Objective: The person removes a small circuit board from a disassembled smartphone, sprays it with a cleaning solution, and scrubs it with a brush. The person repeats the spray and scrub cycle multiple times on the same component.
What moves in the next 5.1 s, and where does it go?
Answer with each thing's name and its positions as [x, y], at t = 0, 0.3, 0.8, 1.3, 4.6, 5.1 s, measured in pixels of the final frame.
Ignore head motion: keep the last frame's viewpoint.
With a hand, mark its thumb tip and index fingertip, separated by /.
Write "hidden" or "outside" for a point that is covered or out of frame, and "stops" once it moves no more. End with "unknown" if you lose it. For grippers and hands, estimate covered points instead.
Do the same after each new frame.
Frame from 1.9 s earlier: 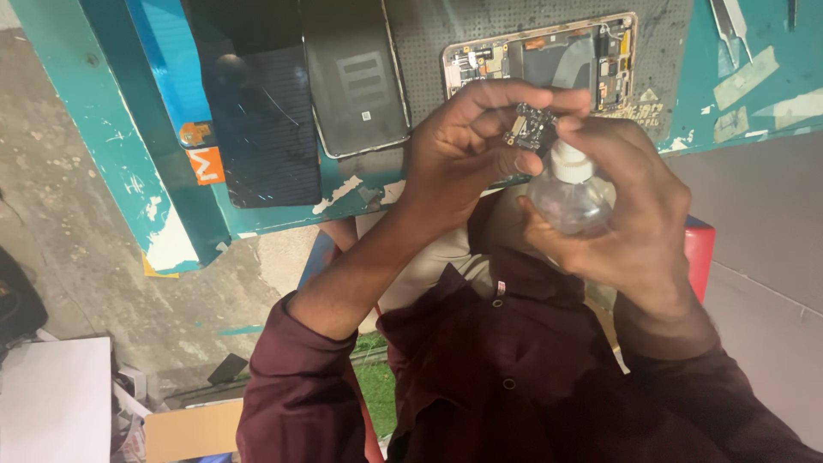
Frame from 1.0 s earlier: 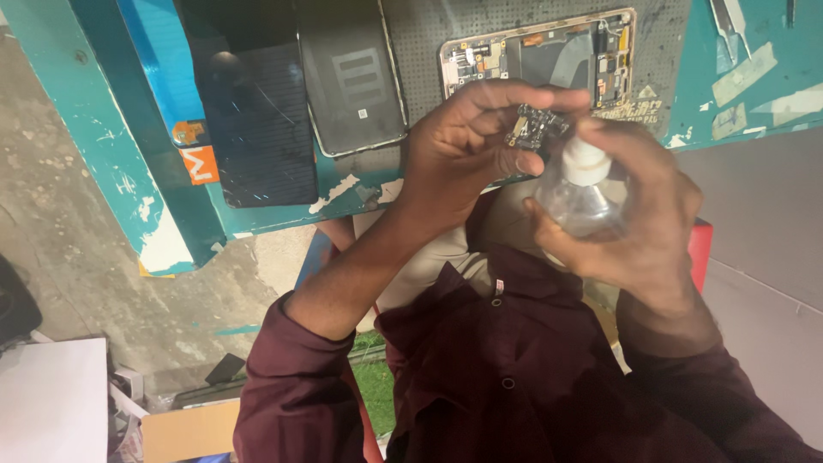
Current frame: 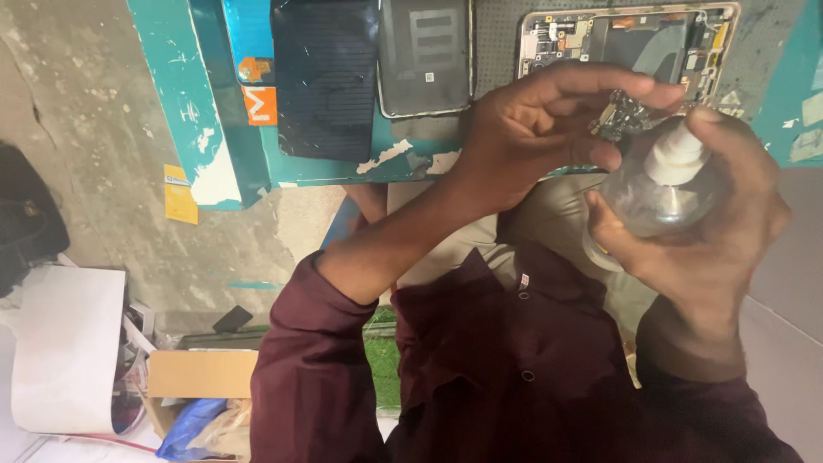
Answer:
small circuit board: [621, 117] [611, 130] [611, 127] [600, 112] [552, 127] [605, 122]
clear spray bottle with white nozzle: [661, 188] [652, 198] [651, 197] [693, 207] hidden hidden
left hand: [613, 164]/[630, 101] [605, 169]/[618, 108] [606, 168]/[618, 110] [590, 149]/[613, 84] [533, 156]/[548, 95] [589, 163]/[615, 94]
right hand: [596, 198]/[698, 126] [593, 198]/[688, 120] [591, 197]/[680, 127] [609, 225]/[752, 131] outside unknown

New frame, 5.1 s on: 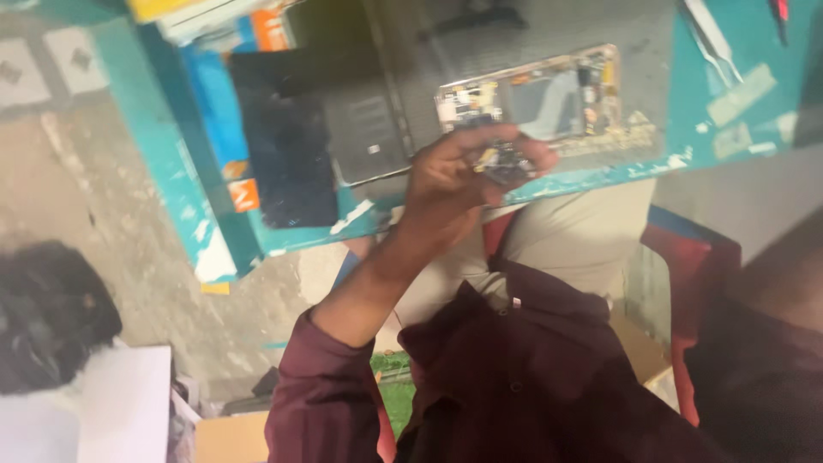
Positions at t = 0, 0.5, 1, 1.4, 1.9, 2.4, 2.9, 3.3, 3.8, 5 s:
small circuit board: [504, 162] [500, 157] [507, 147] [502, 146] [509, 141] [511, 157] [509, 159] [514, 138] stops
black and green toothbrush: hidden hidden [547, 162] [624, 131] [513, 172] [482, 162] [486, 168] [501, 139] [506, 149] [503, 148]
left hand: [500, 196]/[506, 140] [497, 189]/[510, 130] [497, 170]/[518, 116] [486, 166]/[515, 109] [492, 161]/[522, 125] [496, 166]/[530, 141] [494, 165]/[528, 145] [494, 158]/[525, 129] stops

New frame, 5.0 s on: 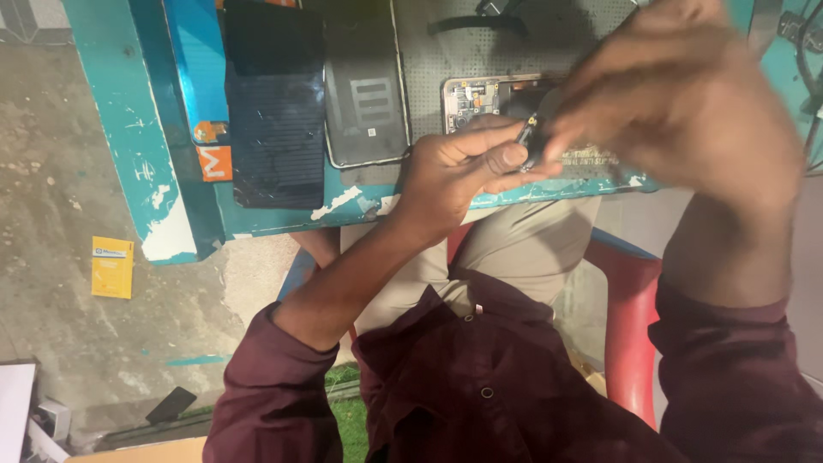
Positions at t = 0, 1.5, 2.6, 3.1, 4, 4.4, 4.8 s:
small circuit board: [529, 140] [533, 128] [529, 128] [530, 126] [527, 118] stops
black and green toothbrush: [540, 139] [539, 111] [535, 123] [542, 134] [539, 126] [539, 139] [516, 155]
left hand: [513, 154]/[534, 128] [519, 154]/[530, 114] [520, 157]/[528, 118] [514, 151]/[528, 117] [501, 138]/[520, 107] stops
right hand: [559, 142]/[558, 124] [566, 124]/[571, 99] [567, 115]/[570, 99] [570, 122]/[576, 107] [547, 128]/[555, 113] [533, 153]/[544, 139] [543, 161]/[551, 148]

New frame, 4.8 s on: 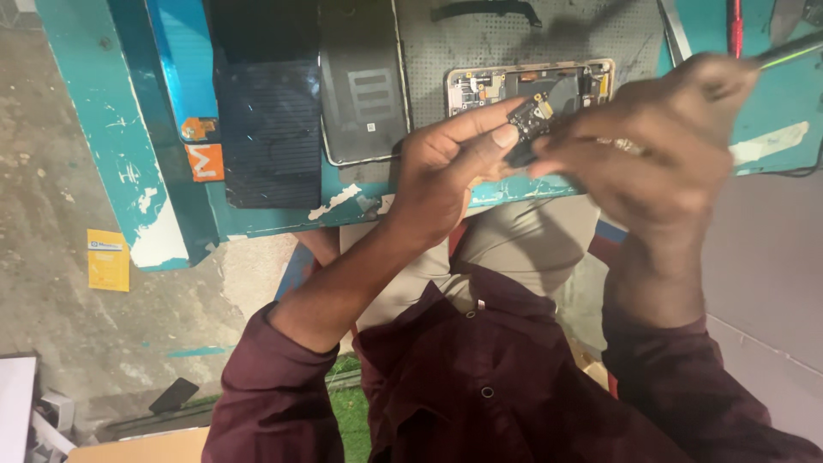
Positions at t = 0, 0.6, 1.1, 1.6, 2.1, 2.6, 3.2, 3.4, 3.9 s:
small circuit board: [531, 117] [538, 120] [535, 123] [535, 132] [539, 127] [545, 131] [537, 126] stops
black and green toothbrush: [522, 153] [589, 136] [560, 121] [548, 131] [575, 95] [579, 137] [562, 115] [573, 140] [570, 133]
left hand: [505, 138]/[523, 105] [513, 140]/[532, 106] [518, 147]/[537, 111] [519, 148]/[537, 113] [519, 149]/[536, 114] [522, 151]/[539, 117] [521, 145]/[536, 111] stops
right hand: [551, 160]/[560, 146] [575, 144]/[591, 125] [580, 118]/[600, 104] [573, 123]/[589, 104] [594, 118]/[606, 90] [584, 129]/[601, 114] [585, 119]/[599, 100] [587, 125]/[600, 105] [580, 125]/[596, 102]

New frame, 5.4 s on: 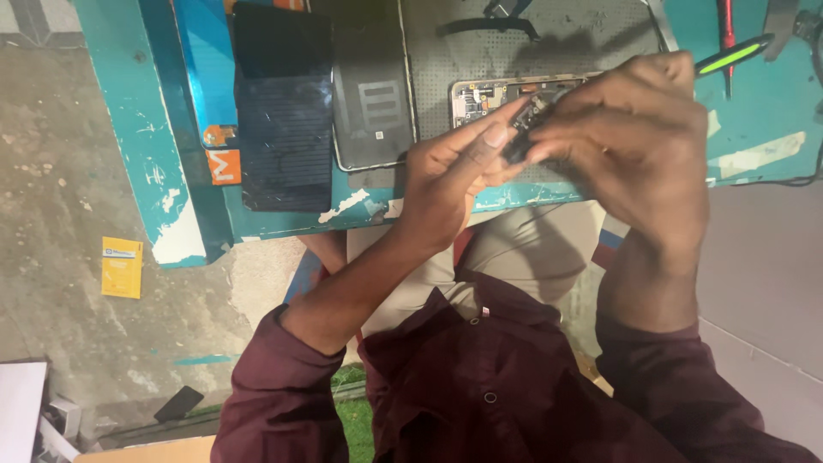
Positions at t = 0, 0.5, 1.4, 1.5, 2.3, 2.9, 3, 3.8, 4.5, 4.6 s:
small circuit board: [529, 114] [529, 114] [528, 145] [536, 130] [533, 133] [536, 127] [533, 130] [535, 132] [529, 141] [532, 133]
black and green toothbrush: [518, 147] [540, 130] [519, 133] [544, 108] [538, 119] [569, 100] [588, 95] [578, 138] [545, 132] [547, 112]
left hand: [493, 134]/[519, 103] [501, 142]/[518, 106] [514, 157]/[527, 122] [513, 156]/[527, 121] [515, 156]/[531, 118] [515, 157]/[531, 124] stops
right hand: [534, 135]/[546, 125] [547, 136]/[560, 115] [545, 110]/[558, 98] [553, 102]/[569, 92] [563, 112]/[576, 102] [589, 114]/[597, 92] [614, 104]/[626, 79] [570, 137]/[595, 112] [571, 121]/[586, 106] [578, 112]/[588, 96]

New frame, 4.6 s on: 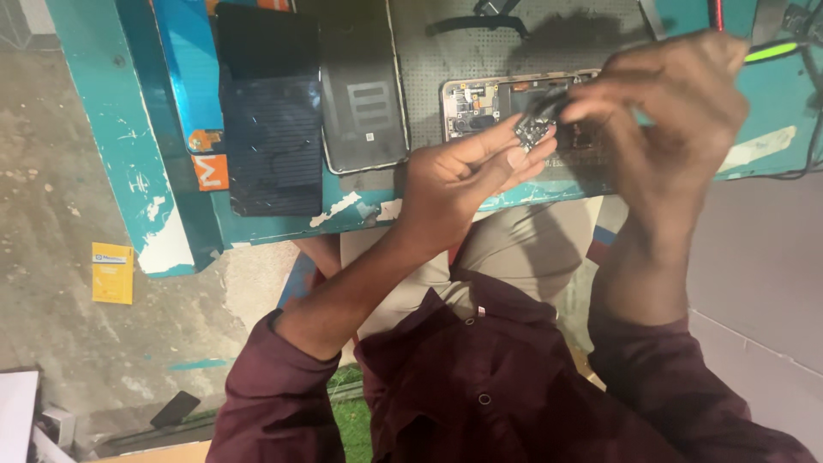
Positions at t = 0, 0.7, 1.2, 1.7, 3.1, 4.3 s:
black and green toothbrush: [549, 111] [563, 97] [549, 143] [577, 112] [578, 101] [676, 22]
right hand: [581, 111]/[591, 94] [569, 107]/[586, 95] [561, 144]/[579, 120] [585, 119]/[610, 98] [576, 115]/[591, 99] [692, 55]/[704, 29]

